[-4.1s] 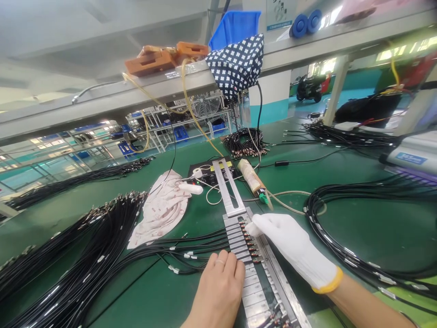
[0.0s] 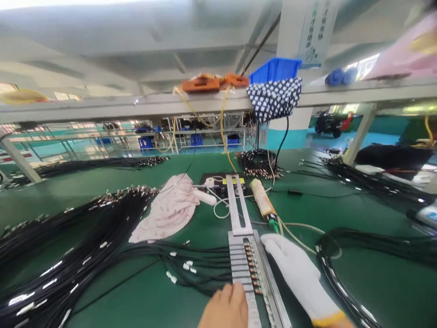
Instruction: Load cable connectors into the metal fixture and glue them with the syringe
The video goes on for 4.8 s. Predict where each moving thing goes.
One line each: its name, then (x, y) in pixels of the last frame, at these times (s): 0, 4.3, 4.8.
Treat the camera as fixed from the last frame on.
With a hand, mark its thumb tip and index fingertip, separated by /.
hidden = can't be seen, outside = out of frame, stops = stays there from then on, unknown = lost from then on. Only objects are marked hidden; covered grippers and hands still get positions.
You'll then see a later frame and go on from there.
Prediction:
black cable with metal connector: hidden (250, 314) (251, 295)

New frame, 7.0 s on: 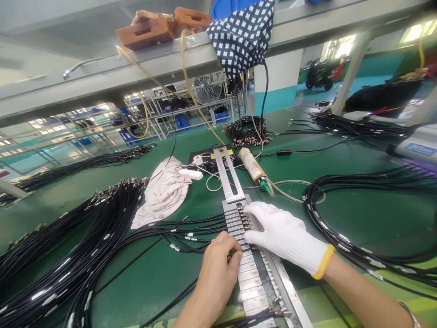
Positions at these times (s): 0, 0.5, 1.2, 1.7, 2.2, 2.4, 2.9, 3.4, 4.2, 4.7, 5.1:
black cable with metal connector: (244, 251) (246, 253) (246, 248) (250, 246) (261, 238) (261, 237) (256, 242) (254, 251) (250, 254) (249, 253) (247, 251)
left hand: (234, 253)/(240, 261) (240, 252)/(247, 260) (238, 256)/(244, 258) (250, 271)/(253, 261) (266, 268)/(264, 269) (266, 275)/(262, 273) (260, 271)/(253, 264) (249, 271)/(252, 257) (244, 277)/(245, 257) (239, 274)/(244, 256) (228, 279)/(241, 253)
right hand: (251, 232)/(246, 211) (255, 243)/(248, 211) (248, 243)/(248, 208) (254, 237)/(252, 210) (250, 231)/(247, 208) (249, 234)/(245, 210) (256, 229)/(252, 208) (258, 207)/(256, 203) (262, 202)/(258, 201) (259, 203)/(256, 202) (258, 201)/(253, 201)

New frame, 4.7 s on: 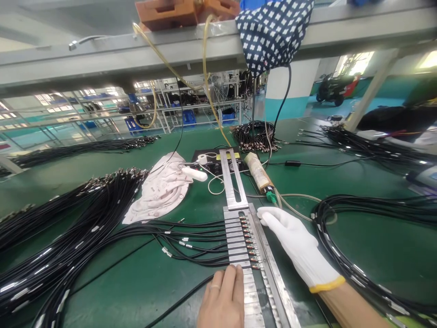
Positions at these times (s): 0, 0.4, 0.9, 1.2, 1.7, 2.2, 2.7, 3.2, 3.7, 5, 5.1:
black cable with metal connector: hidden hidden hidden (242, 317) (243, 284) (242, 274) (242, 275) (240, 274) (239, 273) (242, 276) (242, 276)
left hand: (231, 288)/(239, 269) (220, 293)/(237, 265) outside/(227, 327) (215, 320)/outside (215, 279)/(218, 292) (216, 271)/(219, 287) (218, 273)/(222, 289) (222, 273)/(235, 278) (221, 288)/(231, 272) (224, 276)/(226, 293) (224, 275)/(226, 293)
right hand: (263, 213)/(258, 211) (261, 212)/(255, 210) (264, 210)/(259, 208) (264, 211)/(259, 209) (263, 212)/(257, 210) (261, 211)/(256, 211) (261, 212)/(255, 211) (250, 263)/(246, 227) (251, 258)/(244, 229) (251, 231)/(248, 218) (251, 232)/(248, 218)

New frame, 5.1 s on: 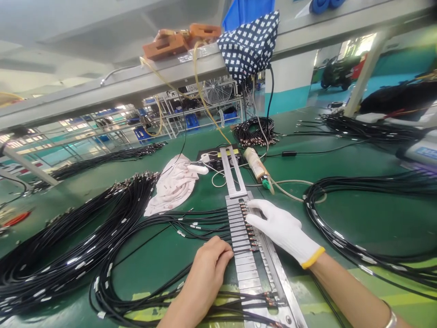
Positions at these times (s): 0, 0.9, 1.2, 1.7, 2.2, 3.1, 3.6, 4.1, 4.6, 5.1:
black cable with metal connector: hidden hidden hidden hidden (233, 273) (244, 264) (244, 258) stops
left hand: (229, 249)/(231, 263) (234, 254)/(239, 261) (236, 251)/(242, 259) (220, 272)/(239, 259) (221, 266)/(226, 278) (224, 259)/(226, 269) (227, 256)/(229, 267) (232, 258)/(237, 264) (235, 260)/(241, 268) (224, 274)/(240, 269)
right hand: (251, 216)/(248, 205) (250, 237)/(245, 212) (252, 246)/(244, 215) (250, 247)/(243, 220) (240, 242)/(241, 216) (246, 216)/(245, 207) (247, 216)/(246, 207) (250, 222)/(247, 209) (259, 253)/(246, 220) (254, 251)/(244, 221)

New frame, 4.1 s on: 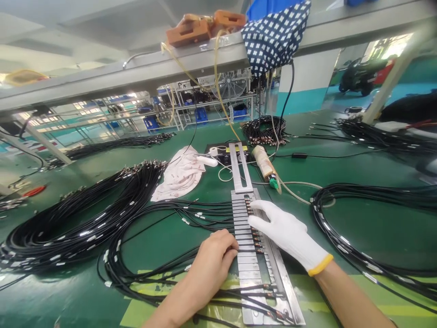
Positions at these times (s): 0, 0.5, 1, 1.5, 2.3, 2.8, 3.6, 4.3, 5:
black cable with metal connector: hidden hidden hidden (243, 277) (245, 251) (244, 251) (245, 258) stops
black cable with metal connector: hidden hidden hidden hidden hidden hidden hidden (243, 274) (243, 263)
left hand: (233, 250)/(237, 256) (236, 252)/(241, 260) (224, 263)/(239, 261) (220, 271)/(221, 281) (219, 251)/(223, 253) (222, 255)/(230, 257) (231, 271)/(240, 262) (226, 276)/(227, 286) (223, 264)/(233, 266)
right hand: (253, 218)/(251, 205) (259, 249)/(249, 216) (254, 246)/(247, 217) (249, 224)/(247, 209) (251, 219)/(248, 207) (253, 230)/(249, 211) (259, 253)/(247, 222) (250, 226)/(249, 209) (250, 226)/(249, 210)

